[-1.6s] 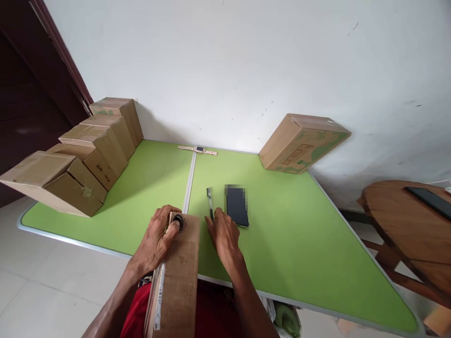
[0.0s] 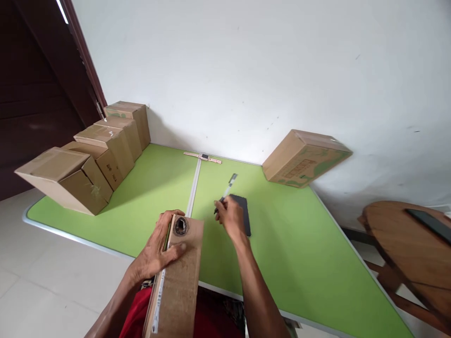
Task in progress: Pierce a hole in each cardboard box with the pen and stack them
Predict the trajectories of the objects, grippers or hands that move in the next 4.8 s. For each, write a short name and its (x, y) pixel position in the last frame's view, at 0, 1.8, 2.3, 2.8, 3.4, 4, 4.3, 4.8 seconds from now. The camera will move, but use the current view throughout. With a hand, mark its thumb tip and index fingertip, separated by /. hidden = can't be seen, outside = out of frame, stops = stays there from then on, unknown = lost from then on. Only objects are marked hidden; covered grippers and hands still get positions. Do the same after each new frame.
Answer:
long cardboard box with white label: (176, 280) (165, 307) (156, 323) (168, 305) (180, 288) (176, 291) (167, 293) (210, 291)
black and clear pen: (225, 192) (215, 203) stops
smartphone: (241, 215) (200, 260) (184, 267) (190, 263) (244, 244) (236, 231) (234, 231) (244, 229)
left hand: (185, 243)/(184, 219) (178, 251)/(179, 217) (165, 267)/(172, 216) unknown
right hand: (217, 200)/(217, 206) (230, 250)/(188, 250) (209, 253)/(173, 254) (217, 251)/(179, 257) (263, 242)/(235, 236) (242, 227)/(240, 237) (236, 231)/(239, 239) unknown

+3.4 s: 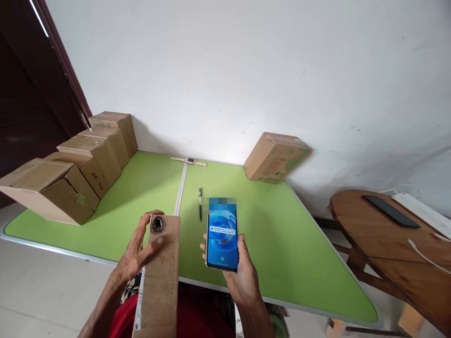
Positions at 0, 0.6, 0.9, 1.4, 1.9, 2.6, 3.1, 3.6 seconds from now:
long cardboard box with white label: (160, 277) (151, 281) (123, 291) (194, 293) (235, 294) (314, 197) (282, 158) (279, 166)
smartphone: (223, 237) (219, 227) (217, 228) (222, 226) stops
left hand: (162, 235)/(162, 217) (156, 231)/(160, 216) (143, 231)/(155, 211) unknown
right hand: (238, 232)/(216, 231) (224, 223)/(224, 232) (220, 227)/(224, 235) unknown

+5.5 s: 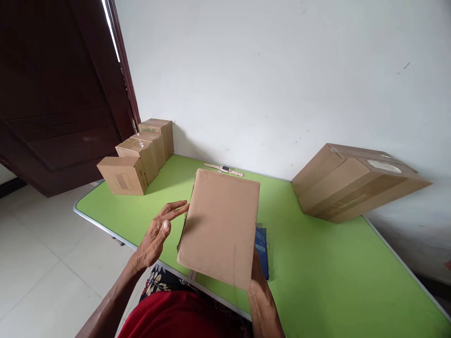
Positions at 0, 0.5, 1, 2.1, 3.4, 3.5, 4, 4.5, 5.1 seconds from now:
taped cardboard box with torn corner: (220, 228) (214, 238) (180, 250) outside outside outside outside outside (171, 325)
black and clear pen: (235, 214) (235, 214) (235, 214) (235, 214) (277, 257) (292, 304) outside (258, 235) (222, 232)
smartphone: (261, 252) (261, 252) (261, 252) (261, 252) (261, 252) (261, 252) (261, 252) (261, 252) (254, 243)
left hand: (168, 220)/(190, 206) (184, 278)/(193, 206) (127, 179)/(174, 190) (200, 321)/(204, 293) (194, 292)/(198, 298) (199, 290)/(201, 297) (191, 297)/(206, 293) (186, 296)/(203, 289) (186, 291)/(198, 287)

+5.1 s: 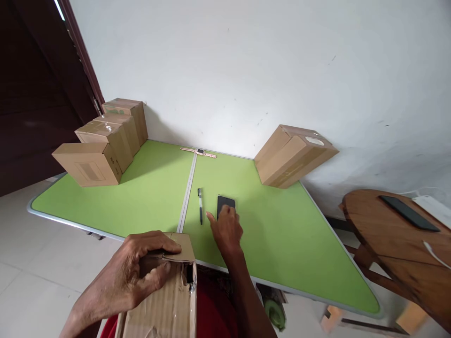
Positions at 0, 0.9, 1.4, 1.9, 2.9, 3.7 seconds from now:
taped cardboard box with torn corner: (161, 293) (161, 314) (153, 336) (161, 324) (164, 308) (247, 234)
smartphone: (226, 212) (242, 274) (251, 288) (266, 312) (224, 227) (221, 212)
left hand: (171, 261)/(182, 256) (171, 263)/(181, 255) (173, 273)/(177, 266) (173, 264)/(182, 256) (130, 281)/(135, 233) (236, 249)/(228, 198)
right hand: (210, 213)/(220, 212) (251, 285)/(228, 270) unknown

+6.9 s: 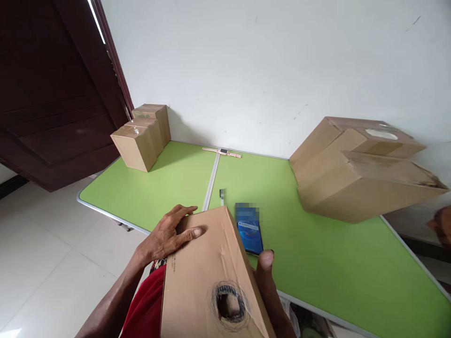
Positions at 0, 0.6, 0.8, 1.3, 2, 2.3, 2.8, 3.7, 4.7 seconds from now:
flat cardboard box with printed text: (211, 282) (202, 293) (207, 268) (208, 270) (195, 275) (199, 269) (196, 257) (196, 261) (200, 259)
black and clear pen: (223, 199) (223, 199) (223, 199) (223, 199) (223, 199) (223, 199) (221, 204) (213, 238) (218, 193)
left hand: (201, 228)/(199, 210) (166, 271)/(186, 259) (176, 264)/(190, 245) (161, 235)/(168, 219) (187, 234)/(182, 218) (187, 231)/(184, 218) (184, 232)/(180, 209) (190, 245)/(186, 209) (188, 240)/(183, 210)
right hand: (255, 247)/(216, 244) (255, 282)/(227, 263) (300, 295)/(246, 247) (228, 240)/(227, 235) (195, 234)/(203, 223) (204, 228)/(209, 217) (218, 209)/(223, 213) (201, 234)/(198, 231) (211, 192)/(215, 193)

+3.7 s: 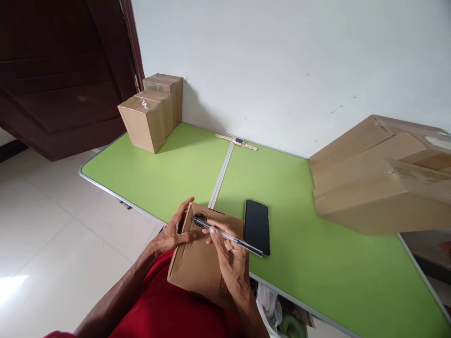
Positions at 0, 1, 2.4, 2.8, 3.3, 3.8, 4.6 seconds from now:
flat cardboard box with printed text: (206, 256) (207, 254) (207, 254) (209, 255) (195, 250) (205, 250) (206, 250)
black and clear pen: (229, 237) (231, 185) stops
smartphone: (256, 227) (256, 227) (269, 245) (204, 240) (217, 239) (277, 238) (268, 231)
left hand: (197, 236)/(194, 198) (195, 231)/(191, 198) (198, 232)/(193, 198) (188, 237)/(193, 198) (196, 234)/(194, 198) (197, 230)/(191, 196) (185, 221)/(188, 199)
right hand: (212, 228)/(206, 223) (220, 182)/(224, 183) (296, 253)/(258, 234) (224, 239)/(201, 229) (237, 240)/(212, 231) (297, 239)/(280, 239) (273, 236)/(271, 237)

